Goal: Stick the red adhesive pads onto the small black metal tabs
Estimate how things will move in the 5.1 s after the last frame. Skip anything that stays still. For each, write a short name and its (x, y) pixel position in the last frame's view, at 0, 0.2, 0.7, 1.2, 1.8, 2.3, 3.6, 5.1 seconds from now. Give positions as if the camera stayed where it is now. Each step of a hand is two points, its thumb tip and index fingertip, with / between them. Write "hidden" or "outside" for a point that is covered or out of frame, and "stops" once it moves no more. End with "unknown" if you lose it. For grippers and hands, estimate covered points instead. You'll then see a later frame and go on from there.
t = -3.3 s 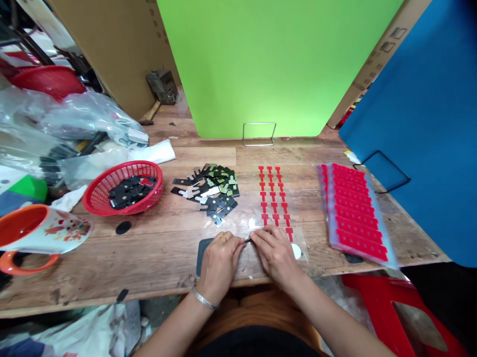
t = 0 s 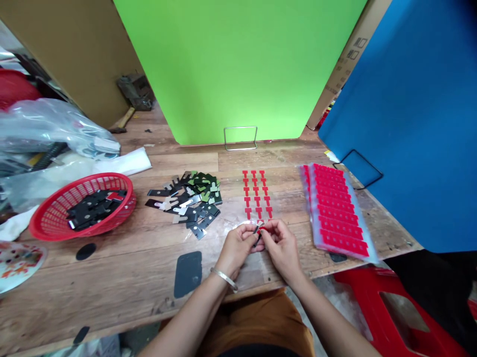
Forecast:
small black metal tab: (257, 230) (257, 230) (257, 232) (258, 236) (257, 251) (212, 234) hidden hidden
red T-shaped adhesive pad: (262, 229) (262, 226) (261, 230) (262, 233) (263, 240) (214, 226) hidden hidden
left hand: (263, 234)/(260, 231) (264, 234)/(261, 231) (266, 235)/(263, 232) (268, 239)/(266, 236) (266, 243)/(264, 245) (211, 228)/(215, 233) unknown
right hand: (263, 231)/(264, 229) (268, 231)/(265, 231) (268, 227)/(267, 229) (268, 229)/(272, 221) (268, 232)/(266, 247) (260, 236)/(255, 245) (264, 237)/(259, 243) (258, 241)/(254, 240)

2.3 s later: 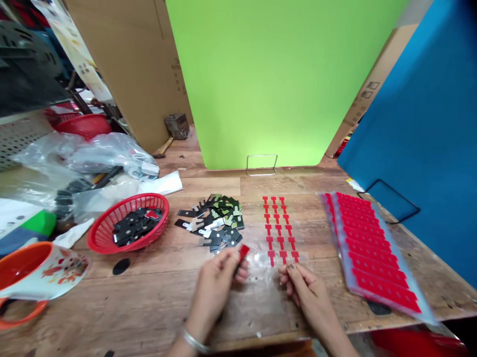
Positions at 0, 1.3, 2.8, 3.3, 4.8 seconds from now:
small black metal tab: hidden hidden (248, 264) (259, 251) (262, 260)
right hand: (288, 267)/(281, 278) (291, 269)/(286, 276) (284, 274)/(280, 272) (278, 257)/(275, 257) (271, 263)/(278, 259)

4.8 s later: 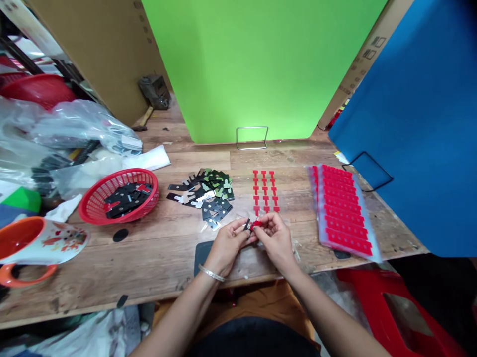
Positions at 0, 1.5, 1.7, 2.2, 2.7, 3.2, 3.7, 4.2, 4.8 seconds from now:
small black metal tab: (248, 225) (251, 225) (249, 228) (252, 228) (253, 229) (242, 239) hidden hidden hidden
red T-shaped adhesive pad: (256, 224) (255, 226) (252, 224) (254, 224) (256, 224) (247, 236) hidden hidden hidden
small black metal tab: hidden hidden hidden hidden hidden hidden hidden (208, 198) (237, 235)
left hand: (254, 232)/(251, 220) (256, 229)/(255, 221) (257, 228)/(255, 221) (259, 231)/(258, 223) (260, 232)/(259, 225) (247, 238)/(246, 236) (176, 200)/(175, 194) (209, 207)/(209, 207) (236, 242)/(236, 228)
right hand: (255, 226)/(262, 223) (256, 228)/(257, 226) (258, 228)/(256, 227) (261, 223)/(261, 224) (261, 223)/(267, 218) (251, 232)/(249, 237) (254, 231)/(253, 234) (253, 232)/(252, 234) (249, 238)/(247, 230)

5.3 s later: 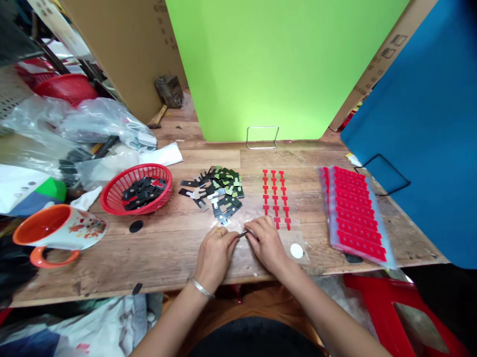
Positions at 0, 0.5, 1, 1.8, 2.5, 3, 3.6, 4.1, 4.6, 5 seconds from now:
small black metal tab: (243, 234) (241, 232) (265, 216) (263, 215) (266, 219) (265, 219) (265, 220) (266, 223) stops
left hand: (237, 239)/(240, 238) (237, 237)/(239, 236) (270, 218)/(266, 218) (269, 216)/(266, 216) (272, 229)/(270, 217) (271, 230)/(271, 219) (271, 229)/(270, 219) (273, 227)/(272, 219) (274, 228)/(273, 220) (275, 231)/(274, 224)
right hand: (249, 233)/(242, 230) (251, 231)/(244, 228) (281, 219)/(280, 220) (285, 220)/(283, 222) (271, 222)/(276, 220) (268, 223)/(274, 220) (268, 223)/(273, 221) (275, 221)/(273, 220) (277, 220)/(275, 221) (274, 221)/(278, 214)

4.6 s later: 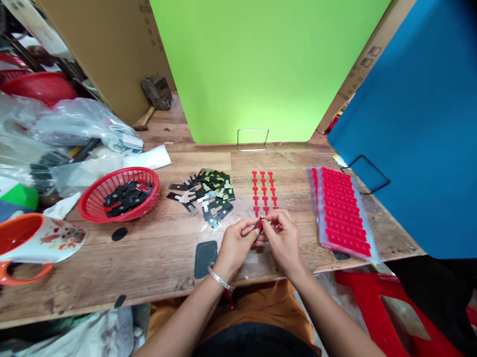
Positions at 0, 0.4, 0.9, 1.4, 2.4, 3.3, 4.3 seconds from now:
red T-shaped adhesive pad: hidden hidden (277, 221) (277, 221) (277, 221) (278, 221) (264, 233)
left hand: (265, 230)/(263, 222) (266, 232)/(265, 226) (156, 200)/(152, 189) (209, 210)/(200, 207) (214, 208)/(210, 199) (276, 242)/(276, 219) unknown
right hand: (267, 221)/(266, 222) (265, 223)/(269, 215) (264, 226)/(262, 233) (260, 230)/(258, 236) (286, 219)/(284, 218) (281, 222)/(278, 224) (267, 232)/(272, 232)

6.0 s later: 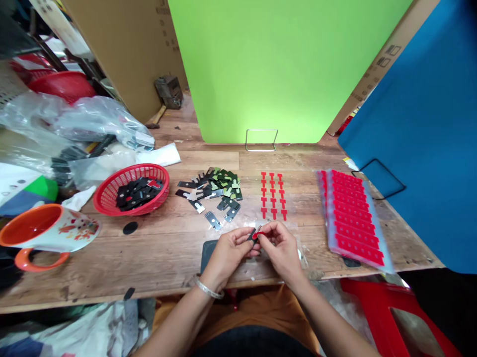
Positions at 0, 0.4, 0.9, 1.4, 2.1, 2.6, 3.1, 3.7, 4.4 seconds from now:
small black metal tab: (213, 221) (213, 221) (213, 221) (213, 221) (213, 221) (213, 221) (213, 221) (212, 221) (235, 242)
left hand: (260, 243)/(258, 232) (260, 243)/(259, 232) (258, 238)/(256, 231) (262, 238)/(260, 232) (263, 240)/(261, 233) (263, 243)/(262, 235) (153, 191)/(150, 179) (207, 222)/(208, 219) (243, 244)/(244, 237)
right hand: (260, 235)/(263, 234) (260, 235)/(263, 235) (260, 237)/(260, 236) (266, 230)/(265, 232) (266, 231)/(267, 234) (263, 231)/(262, 240) (267, 228)/(261, 235) (259, 236)/(255, 244) (250, 244)/(247, 241)

